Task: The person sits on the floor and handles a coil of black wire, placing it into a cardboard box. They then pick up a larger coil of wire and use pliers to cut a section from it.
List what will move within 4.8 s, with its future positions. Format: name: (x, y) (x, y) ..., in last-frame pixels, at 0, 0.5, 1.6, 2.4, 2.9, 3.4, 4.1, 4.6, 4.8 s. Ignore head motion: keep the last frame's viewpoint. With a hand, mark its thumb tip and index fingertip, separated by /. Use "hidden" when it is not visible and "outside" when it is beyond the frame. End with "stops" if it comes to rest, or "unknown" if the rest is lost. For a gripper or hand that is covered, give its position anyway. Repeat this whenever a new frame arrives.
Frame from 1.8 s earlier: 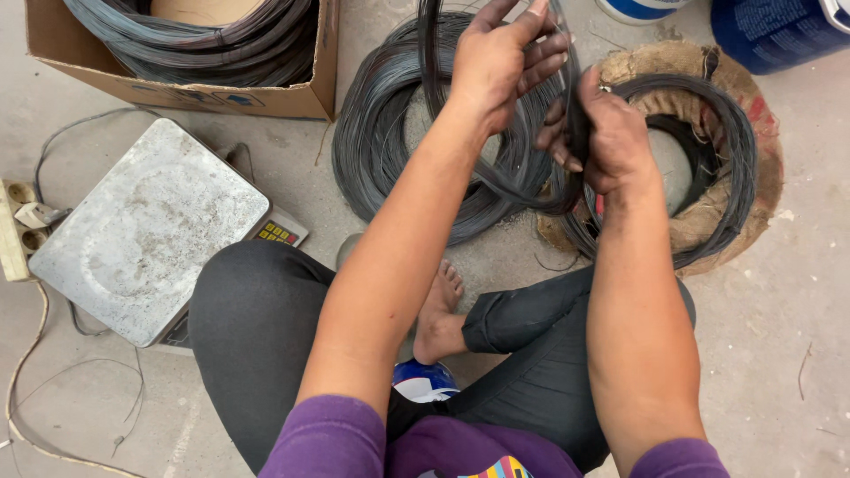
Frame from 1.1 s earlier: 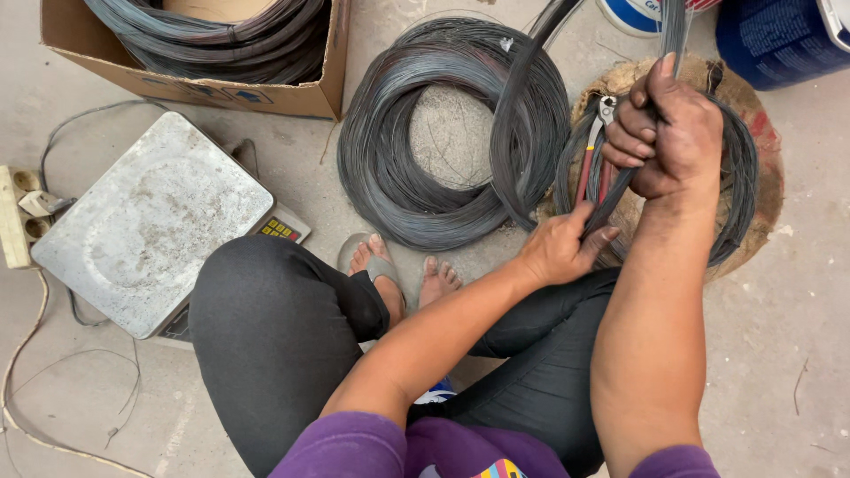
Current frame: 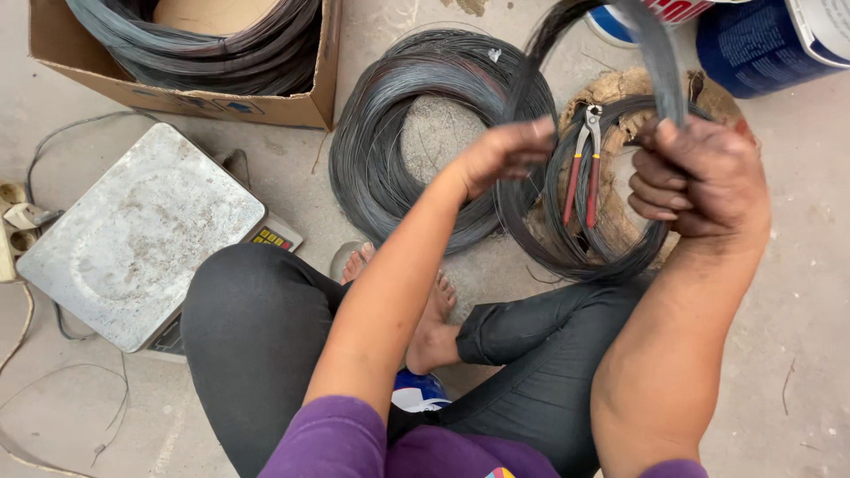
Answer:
small coil of black wire: (591, 133) (505, 125) (602, 98) (584, 96) (453, 78) (421, 96) (413, 115) (562, 67) (599, 64)
left hand: (548, 126)/(555, 133) outside (418, 161)/(345, 158) (388, 111)/(400, 116) (401, 136)/(431, 135) (402, 127)/(418, 127) (402, 138)/(411, 136) (388, 205)/(352, 214) (436, 181)/(398, 146)
right hand: (660, 128)/(646, 144) (578, 218)/(584, 209) (680, 69)/(692, 118) (621, 70)/(616, 107) (465, 118)/(472, 136) (428, 146)/(437, 150) (418, 180)/(431, 184) (623, 39)/(615, 74) (671, 30)/(659, 73)

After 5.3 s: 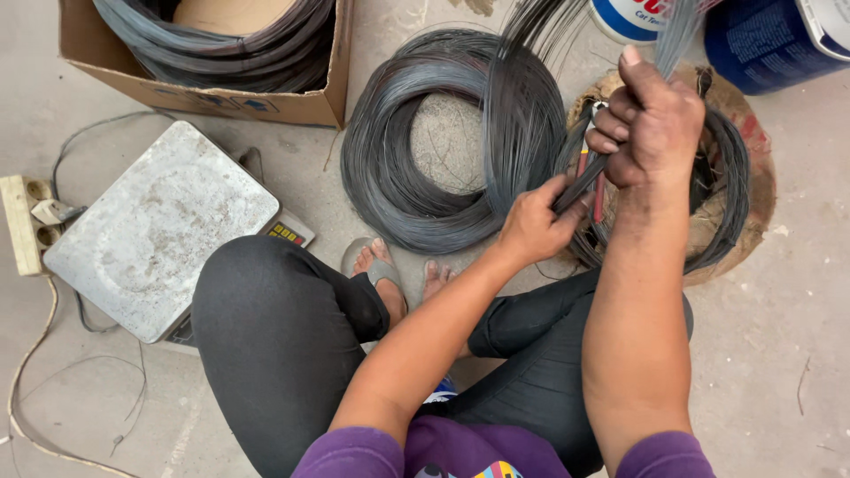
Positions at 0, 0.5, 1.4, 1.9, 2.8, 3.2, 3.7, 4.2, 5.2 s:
small coil of black wire: (591, 93) (560, 95) (493, 82) (495, 83) (510, 86) (505, 71) (524, 69) (469, 132) (453, 149)
left hand: (587, 201)/(574, 200) (568, 170)/(550, 189) (521, 94)/(508, 153) (460, 102)/(466, 144) (507, 130)/(489, 157) (464, 123)/(455, 148) (455, 126)/(448, 146) (423, 199)/(406, 223) (378, 183)/(372, 203)
right hand: (626, 47)/(646, 100) (600, 65)/(577, 77) (445, 175)/(439, 182) (488, 182)/(493, 194) (485, 190)/(489, 199) (517, 172)/(526, 179) (563, 158)/(580, 162) (539, 187)/(553, 190) (527, 184)/(540, 186)

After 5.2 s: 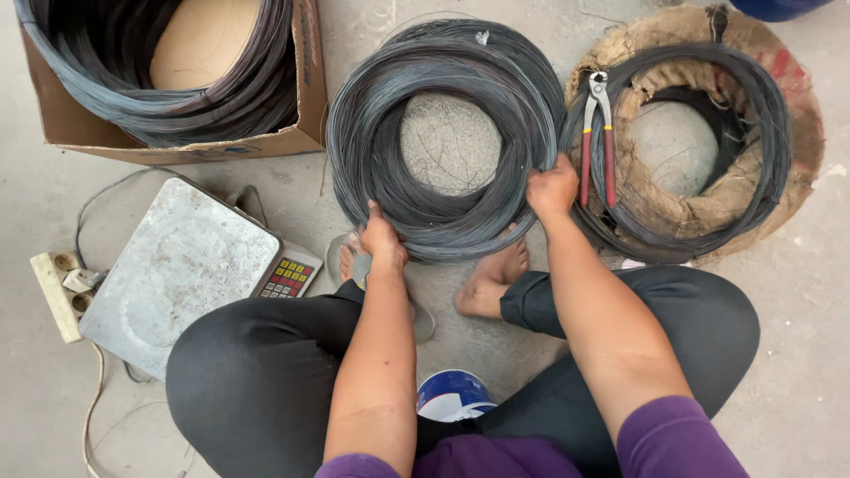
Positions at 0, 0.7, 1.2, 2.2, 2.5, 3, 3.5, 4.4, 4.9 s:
small coil of black wire: (444, 149) (449, 144) (436, 150) (437, 153) (435, 153) (435, 153) (436, 154) (439, 162) (450, 113)
left hand: (372, 199)/(371, 218) (398, 194)/(385, 208) (376, 201)/(362, 218) (390, 213)/(376, 220) (393, 214)/(378, 222) (391, 220)/(379, 227) (386, 228)/(373, 228) (381, 222)/(364, 224) (402, 133)/(398, 143)
right hand: (529, 171)/(544, 170) (527, 161)/(541, 155) (510, 165)/(527, 164) (516, 162)/(539, 150) (525, 159)/(534, 155) (516, 160)/(530, 151) (522, 164)/(550, 135) (524, 173)/(541, 161) (504, 185)/(516, 186)

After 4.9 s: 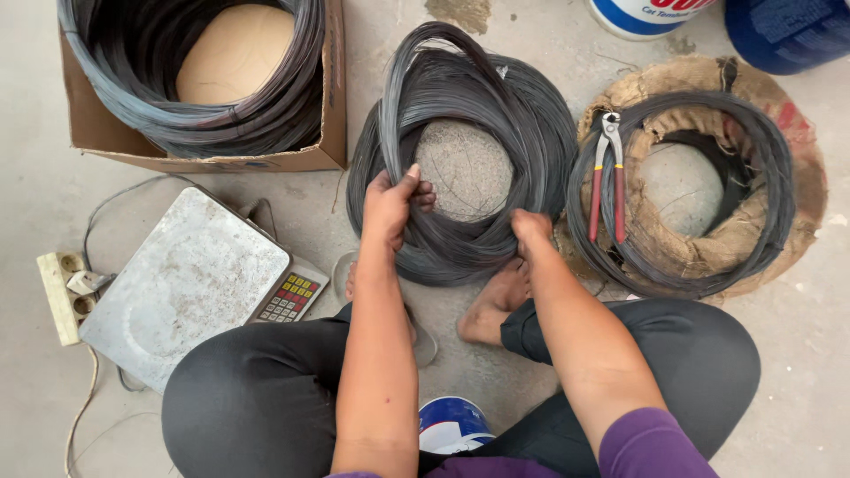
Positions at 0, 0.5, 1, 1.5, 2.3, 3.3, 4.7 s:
small coil of black wire: (462, 146) (453, 181) (453, 181) (453, 178) (452, 159) (485, 137) (561, 106)
left hand: (416, 165)/(411, 174) (386, 230)/(381, 234) (382, 229)/(366, 230) (381, 211)/(366, 214) (364, 200)/(379, 196) (390, 208)/(393, 207) (390, 225)/(387, 234)
right hand: (509, 217)/(521, 217) (525, 221)/(524, 223) (531, 216)/(550, 205) (521, 217)/(557, 203) (392, 231)/(394, 225) (477, 190)/(474, 179) (562, 106)/(582, 123)

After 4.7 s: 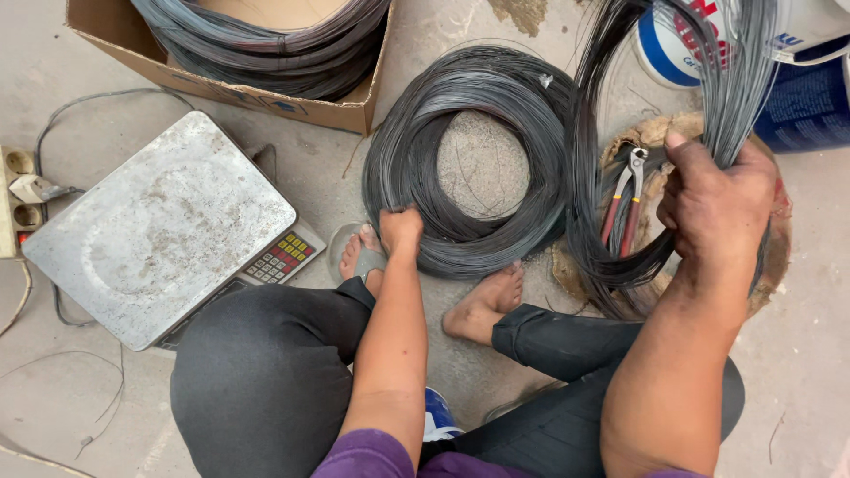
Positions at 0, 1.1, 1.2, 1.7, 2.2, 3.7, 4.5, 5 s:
small coil of black wire: (671, 133) (696, 134) (696, 134) (643, 126) (484, 112) (639, 119) (703, 111) (566, 149)
left hand: (410, 204)/(403, 212) (404, 201)/(400, 211) (402, 197)/(403, 207) (405, 185)/(408, 193) (475, 141)/(483, 148) (433, 233)/(384, 221) (667, 240)/(659, 234) (583, 174)/(562, 219)
right hand: (671, 132)/(689, 155) (757, 131)/(761, 163) (756, 130)/(760, 162) (675, 120)/(677, 155) (484, 147)/(489, 162) (690, 97)/(699, 135) (701, 111)/(717, 114) (582, 220)/(562, 248)

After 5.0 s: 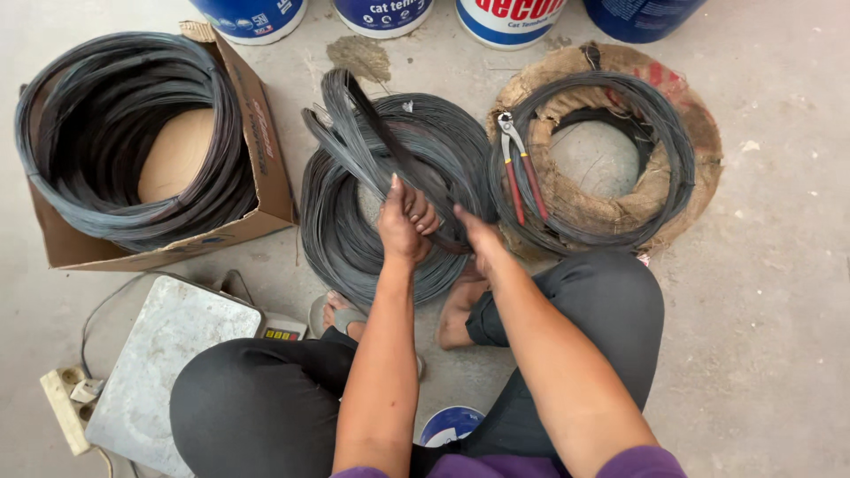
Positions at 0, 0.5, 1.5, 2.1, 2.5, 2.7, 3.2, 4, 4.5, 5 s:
small coil of black wire: (392, 159) (395, 181) (385, 161) (384, 162) (404, 174) (409, 138) (406, 143) (397, 158) (385, 208) (376, 187)
left hand: (396, 174)/(404, 214) (317, 163)/(296, 183) (290, 143)/(289, 163) (278, 140)/(278, 162) (311, 148)/(314, 164) (297, 126)/(303, 146) (305, 122)/(296, 139) (326, 209)/(288, 213) (383, 205)/(423, 157) (380, 161)/(342, 164)
right hand: (451, 200)/(469, 228) (452, 227)/(456, 237) (470, 207)/(483, 211) (482, 191)/(500, 186) (492, 207)/(513, 200) (513, 183)/(525, 188) (506, 182)/(522, 188) (506, 155)/(520, 135) (457, 218)/(432, 182) (480, 178)/(468, 173)

